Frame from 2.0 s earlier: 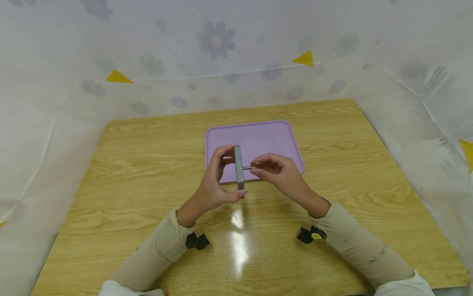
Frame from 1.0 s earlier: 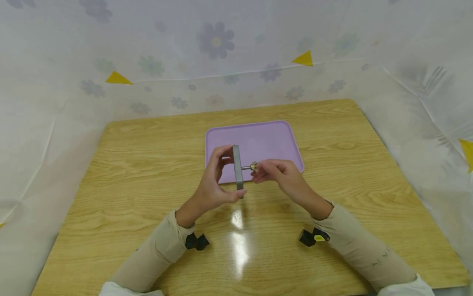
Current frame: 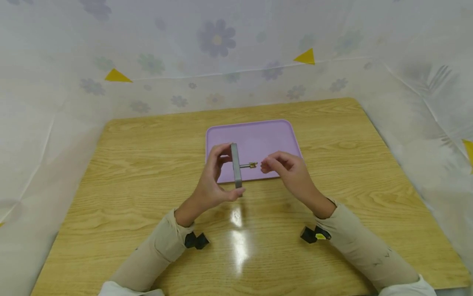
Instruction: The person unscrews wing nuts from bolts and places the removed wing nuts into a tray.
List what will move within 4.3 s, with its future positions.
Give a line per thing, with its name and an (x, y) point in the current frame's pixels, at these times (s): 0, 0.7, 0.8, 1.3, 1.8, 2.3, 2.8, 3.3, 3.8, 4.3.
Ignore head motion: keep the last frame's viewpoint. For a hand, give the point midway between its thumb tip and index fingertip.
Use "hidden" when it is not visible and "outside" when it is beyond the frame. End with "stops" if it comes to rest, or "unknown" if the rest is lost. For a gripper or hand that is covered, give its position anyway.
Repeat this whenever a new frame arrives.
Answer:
right hand: (266, 164) (256, 168) (256, 168) (262, 165) (263, 170) (257, 167) (267, 164) (259, 167) (256, 168) (268, 168)

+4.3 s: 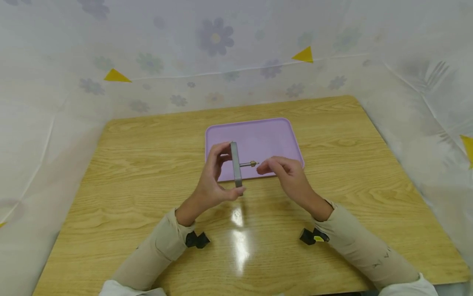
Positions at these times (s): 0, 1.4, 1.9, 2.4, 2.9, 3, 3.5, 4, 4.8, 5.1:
right hand: (266, 166) (261, 167) (256, 166) (262, 163) (265, 167) (263, 167) (257, 165) stops

